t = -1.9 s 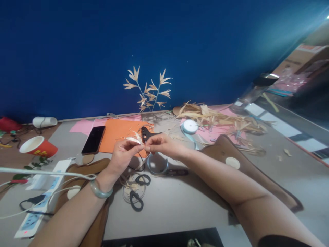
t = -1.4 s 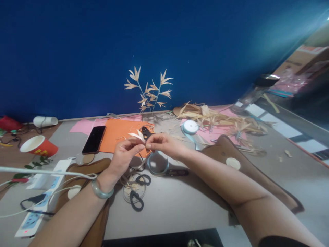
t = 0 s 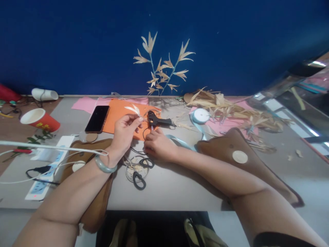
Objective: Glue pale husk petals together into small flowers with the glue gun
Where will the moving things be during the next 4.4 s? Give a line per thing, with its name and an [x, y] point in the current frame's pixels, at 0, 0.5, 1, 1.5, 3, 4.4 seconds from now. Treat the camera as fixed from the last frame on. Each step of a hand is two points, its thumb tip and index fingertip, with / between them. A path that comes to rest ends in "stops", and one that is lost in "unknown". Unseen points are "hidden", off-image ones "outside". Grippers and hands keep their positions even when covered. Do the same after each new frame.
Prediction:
pale husk flower: [135, 110] [134, 110] [147, 119] [148, 120] [138, 114] [143, 116]
pale husk petal: hidden [153, 121] [160, 118] [158, 122] [152, 121] [155, 119]
left hand: [144, 118]/[140, 119] [142, 117]/[140, 119] [155, 128]/[150, 130] [156, 129]/[152, 133] [147, 122]/[143, 125] [152, 124]/[148, 127]
right hand: [144, 148]/[147, 149] [154, 123]/[156, 127] [158, 120]/[159, 124] [159, 119]/[163, 122] [162, 132]/[159, 136] [156, 123]/[158, 125]

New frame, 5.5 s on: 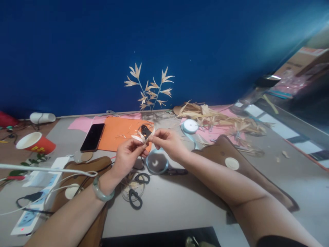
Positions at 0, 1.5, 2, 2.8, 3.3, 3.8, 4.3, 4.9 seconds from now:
pale husk flower: [140, 138] [120, 124] [120, 124] [124, 124] [134, 131] [138, 136] [139, 138] [140, 136]
pale husk petal: hidden hidden hidden [136, 141] [148, 131] stops
left hand: [148, 145]/[143, 146] [128, 130]/[125, 131] [128, 131]/[126, 132] [131, 132]/[128, 132] [141, 138]/[138, 139] [146, 143]/[142, 144] stops
right hand: [148, 137]/[152, 141] [138, 162]/[136, 161] [122, 184]/[124, 180] [140, 146]/[141, 143] [146, 133]/[149, 135] [147, 134]/[150, 136] [146, 135]/[150, 138] [146, 136]/[149, 139]

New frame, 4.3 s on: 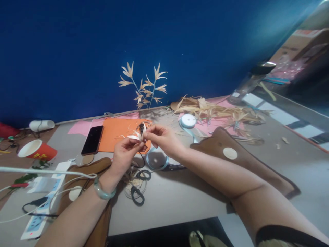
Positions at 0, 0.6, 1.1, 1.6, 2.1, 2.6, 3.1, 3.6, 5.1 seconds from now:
pale husk flower: [137, 137] [137, 135] [137, 134] [137, 135] [139, 138] [138, 136] [138, 136] [139, 134] [122, 126]
black glue gun: [142, 128] [142, 128] [142, 128] [142, 128] [142, 128] [142, 128] [142, 128] [142, 128] [149, 122]
left hand: [145, 143]/[140, 144] [145, 143]/[141, 142] [143, 142]/[141, 141] [144, 142]/[140, 142] [147, 145]/[143, 145] [146, 144]/[142, 142] [148, 144]/[144, 145] [145, 143]/[142, 142] [128, 132]/[125, 132]
right hand: [143, 133]/[147, 136] [143, 134]/[146, 136] [143, 134]/[146, 136] [143, 134]/[146, 136] [143, 137]/[146, 136] [142, 136]/[146, 136] [147, 131]/[150, 132] [147, 127]/[150, 130] [145, 132]/[145, 134]

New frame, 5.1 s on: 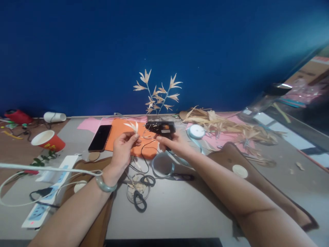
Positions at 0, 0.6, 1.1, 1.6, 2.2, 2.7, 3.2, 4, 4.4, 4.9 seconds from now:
black glue gun: [160, 128] [155, 137] [155, 138] stops
right hand: [156, 137]/[155, 139] [153, 143]/[154, 146] unknown

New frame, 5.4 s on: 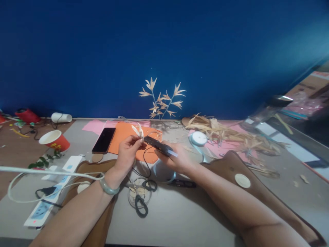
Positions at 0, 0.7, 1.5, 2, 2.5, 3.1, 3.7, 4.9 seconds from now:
pale husk flower: [139, 132] [138, 132] [149, 140] [152, 142] stops
black glue gun: [158, 145] [165, 138] [159, 140] stops
left hand: [144, 139]/[142, 139] [145, 139]/[142, 140] [154, 147]/[149, 148] [156, 150]/[152, 150] [157, 151]/[153, 150] [157, 152]/[152, 151] [158, 150]/[152, 152] [159, 150]/[153, 152]
right hand: [157, 150]/[163, 154] [161, 143]/[164, 146] [157, 146]/[153, 145] [156, 148]/[156, 150] stops

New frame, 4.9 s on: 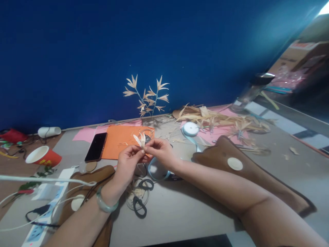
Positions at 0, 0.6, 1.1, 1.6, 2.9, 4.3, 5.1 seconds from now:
right hand: [143, 148]/[146, 150] [144, 150]/[147, 150] [144, 149]/[148, 151] [142, 150]/[148, 152] [142, 155]/[139, 150] [143, 148]/[144, 151] [144, 153]/[145, 153]

